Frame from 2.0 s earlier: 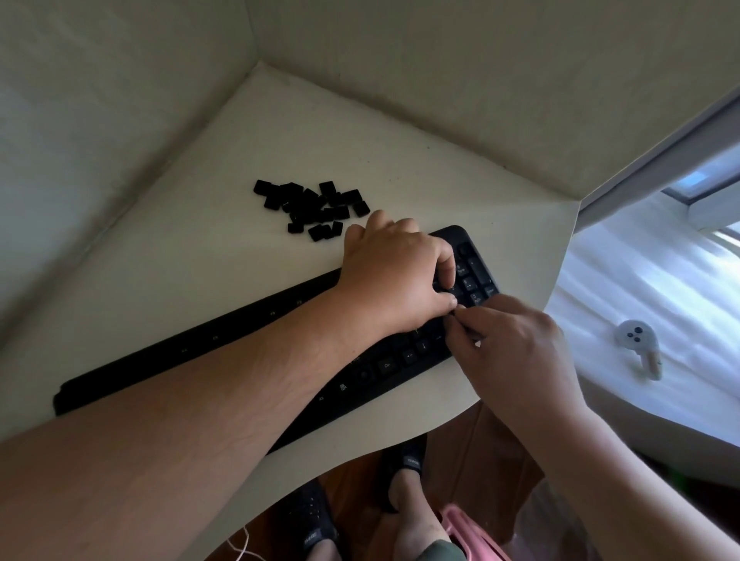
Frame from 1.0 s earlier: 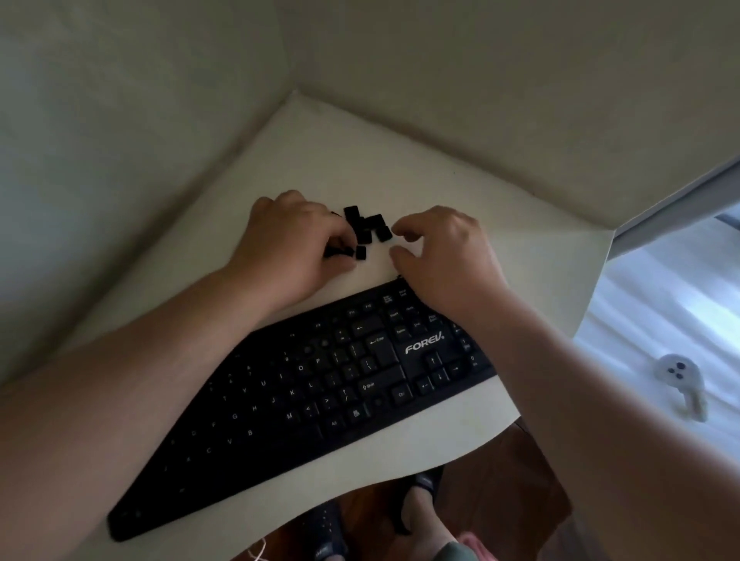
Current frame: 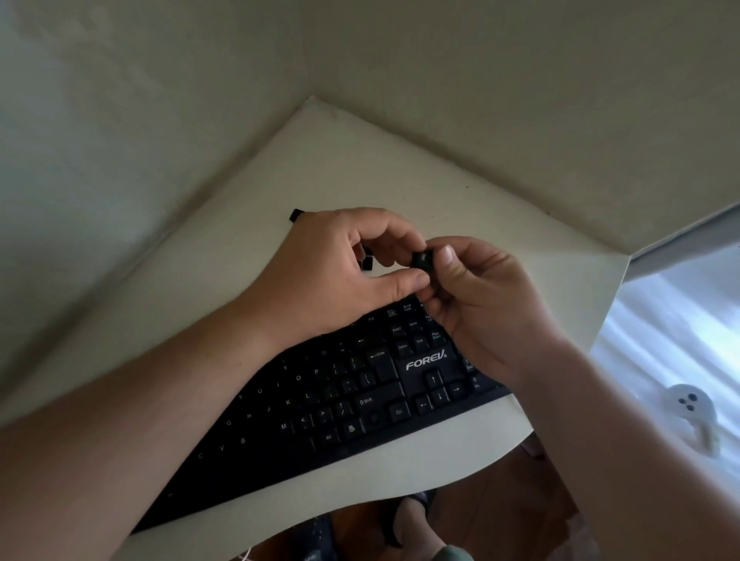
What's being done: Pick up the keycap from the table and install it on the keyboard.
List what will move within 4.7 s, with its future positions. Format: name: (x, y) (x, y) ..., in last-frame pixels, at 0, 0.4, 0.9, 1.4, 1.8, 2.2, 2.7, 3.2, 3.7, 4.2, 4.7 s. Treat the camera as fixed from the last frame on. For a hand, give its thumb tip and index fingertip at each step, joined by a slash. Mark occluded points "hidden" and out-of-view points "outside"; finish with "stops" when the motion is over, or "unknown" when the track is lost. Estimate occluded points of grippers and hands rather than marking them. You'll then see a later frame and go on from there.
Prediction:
small black keycap: (423, 260) (415, 282) (434, 318) (493, 361) (503, 370) (536, 379) (523, 373) (514, 373) hidden hidden hidden
left hand: (424, 280)/(422, 250) (419, 301)/(417, 271) (432, 297)/(440, 262) (499, 343)/(509, 295) (515, 353)/(523, 292) (472, 335)/(487, 320) (515, 361)/(506, 335) (526, 364)/(512, 333) (516, 352)/(521, 328) (427, 261)/(442, 250) (400, 246)/(411, 226)
right hand: (435, 254)/(420, 256) (426, 273)/(421, 274) (429, 330)/(428, 293) (476, 373)/(498, 352) (502, 375)/(504, 360) (532, 393)/(537, 375) (512, 383)/(511, 364) (527, 376)/(521, 368) (529, 381)/(519, 376) (521, 352)/(530, 349) (475, 278)/(477, 262)

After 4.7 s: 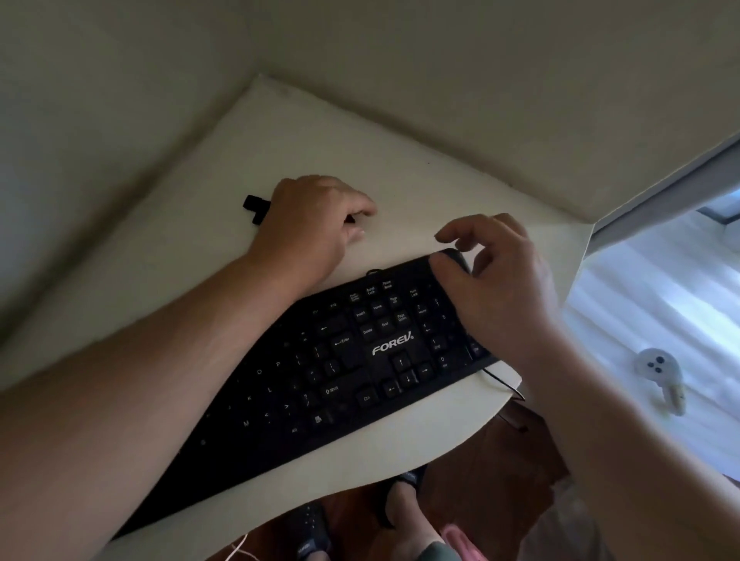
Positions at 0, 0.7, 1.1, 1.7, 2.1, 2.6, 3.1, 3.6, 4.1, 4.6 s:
small black keycap: hidden (392, 205) (395, 221) (392, 228) (390, 208) (329, 290) (320, 382) (342, 411) stops
left hand: (362, 228)/(372, 207) (345, 215)/(367, 194) (364, 211)/(379, 195) (378, 228)/(388, 215) (378, 204)/(388, 203) (327, 307)/(339, 254) (308, 377)/(323, 345) (318, 396)/(333, 354) (341, 406)/(348, 339) (352, 394)/(371, 334)
right hand: (437, 256)/(438, 240) (391, 218)/(386, 202) (406, 231)/(385, 212) (396, 233)/(391, 223) (392, 218)/(393, 204) (331, 305)/(339, 246) (323, 387)/(324, 363) (346, 424)/(337, 402) (353, 419)/(341, 414) (353, 414)/(348, 425)

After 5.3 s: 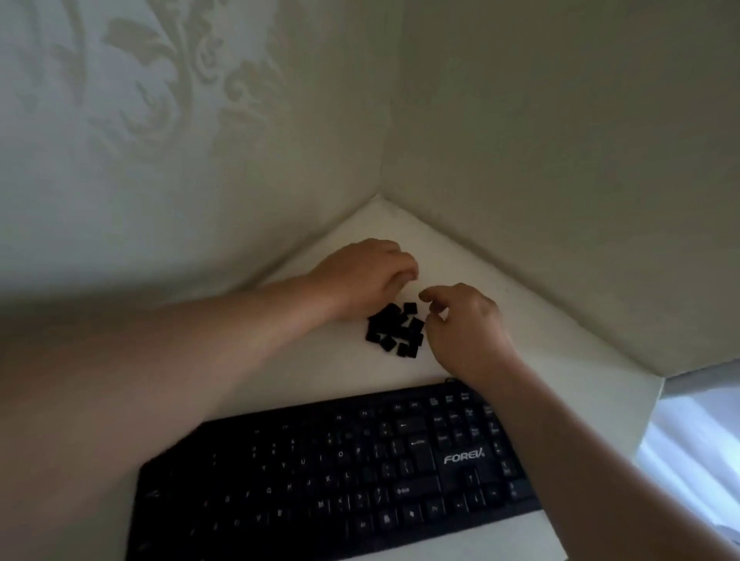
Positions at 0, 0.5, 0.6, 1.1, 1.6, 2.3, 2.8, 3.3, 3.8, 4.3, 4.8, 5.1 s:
black R keycap: (410, 308) (414, 310) (408, 301) (319, 339) (215, 434) (201, 442) (263, 468) (247, 480) stops
black E keycap: (342, 306) (332, 313) (331, 319) stops
left hand: (406, 274)/(410, 280) (348, 319)/(361, 300) (354, 324)/(365, 293) (302, 382)/(307, 329) (207, 448)/(221, 412) (199, 457)/(205, 433) (188, 510)/(213, 478) (202, 536)/(229, 476) (205, 539)/(231, 474) (205, 537)/(229, 477) (206, 522)/(228, 472) (207, 529)/(226, 479)
right hand: (437, 309)/(419, 291) (423, 312)/(407, 303) (417, 302)/(405, 298) (329, 340)/(296, 343) (232, 449)/(215, 434) (213, 441)/(221, 436) (266, 476)/(266, 456) (251, 484)/(246, 471) (263, 477)/(254, 487) (270, 473)/(262, 492) (259, 478)/(257, 491) (246, 477)/(239, 474)

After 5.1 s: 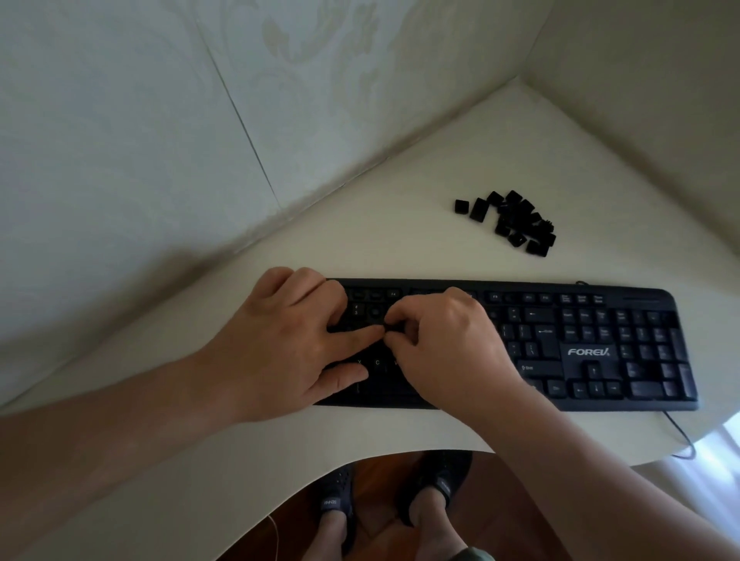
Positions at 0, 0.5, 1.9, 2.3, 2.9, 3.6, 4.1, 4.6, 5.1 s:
black E keycap: (461, 207) (461, 207) (461, 207) (461, 207) (461, 207) (398, 242) (387, 268) (379, 266) (371, 303)
left hand: (363, 359)/(368, 327) (351, 364)/(373, 320) (350, 355)/(370, 330) (351, 351)/(371, 326) (362, 344)/(386, 319) (388, 248)/(386, 206) (385, 285)/(389, 263) (374, 276)/(381, 258) (360, 307)/(365, 272)
right hand: (387, 328)/(381, 325) (395, 328)/(390, 326) (391, 328)/(382, 333) (392, 329)/(387, 339) (486, 254)/(473, 244) (410, 243)/(392, 236) (402, 283)/(390, 268) (391, 268)/(387, 253) (375, 306)/(374, 304)

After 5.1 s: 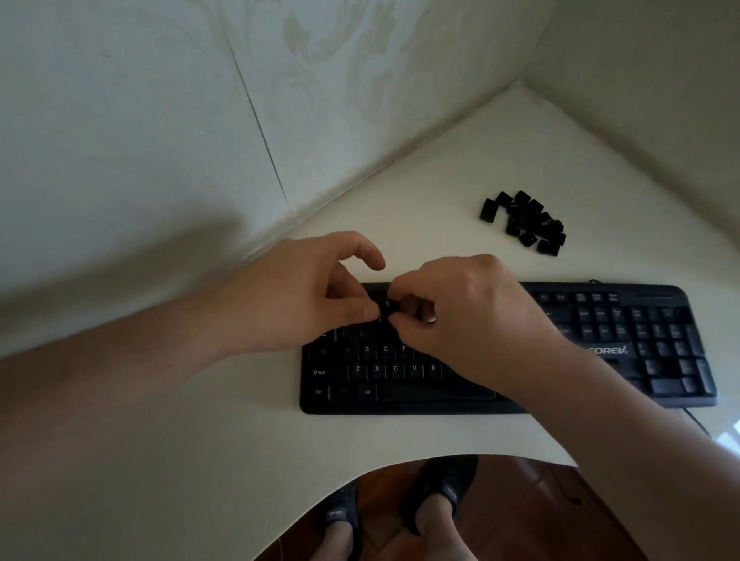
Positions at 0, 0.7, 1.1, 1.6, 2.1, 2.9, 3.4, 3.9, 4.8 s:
black E keycap: (390, 307) (387, 332) stops
black Caps Lock keycap: (489, 211) (489, 211) (489, 211) (488, 210) (412, 227) (365, 311) (337, 342) (325, 352) (321, 353)
left hand: (378, 311)/(382, 275) (388, 332)/(383, 280) (383, 328)/(385, 272) (394, 294)/(385, 264) (399, 248)/(402, 198) (359, 327)/(364, 298) (296, 335)/(300, 332) (321, 350)/(300, 331) (400, 274)/(411, 253)
right hand: (393, 310)/(392, 308) (389, 326)/(380, 326) (388, 326)/(377, 330) (499, 218)/(498, 203) (430, 230)/(409, 227) (376, 328)/(372, 304) (345, 347)/(346, 336) (337, 351)/(339, 346) (540, 227)/(530, 211)

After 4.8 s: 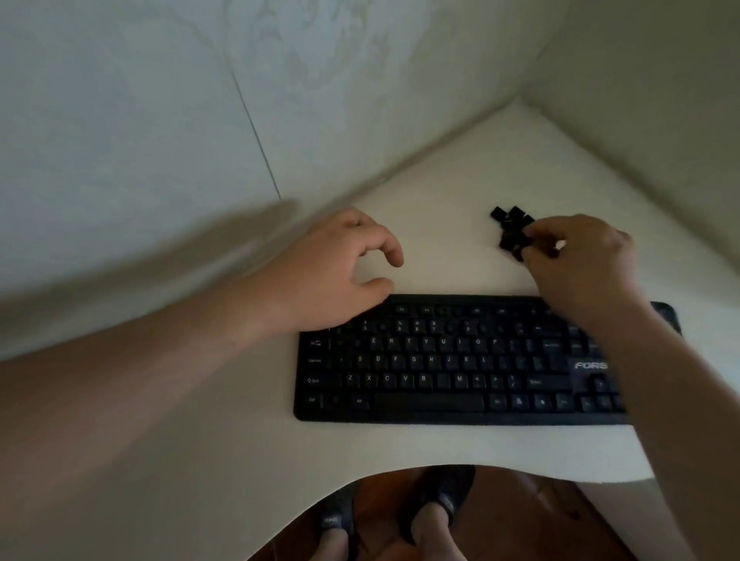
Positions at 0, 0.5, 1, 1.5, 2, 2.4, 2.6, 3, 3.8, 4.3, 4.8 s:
small black keycap: hidden (499, 252) (449, 266) (430, 286) (471, 262) (531, 282) (547, 300) (525, 305) (523, 308) stops
left hand: (393, 287)/(404, 267) (444, 277)/(459, 257) (440, 273)/(450, 254) (423, 299)/(426, 281) (473, 273)/(469, 255) (461, 272)/(473, 260) (483, 282)/(492, 274) (519, 304)/(523, 303) (520, 309)/(521, 308) (517, 309)/(518, 304) (503, 262)/(518, 257)
right hand: (531, 244)/(522, 228) (491, 255)/(494, 255) (460, 264)/(447, 267) (440, 298)/(433, 282) (481, 267)/(469, 256) (541, 288)/(535, 281) (547, 308)/(541, 301) (530, 319)/(524, 316) (528, 317)/(522, 322) (528, 309)/(519, 325) (545, 273)/(532, 266)

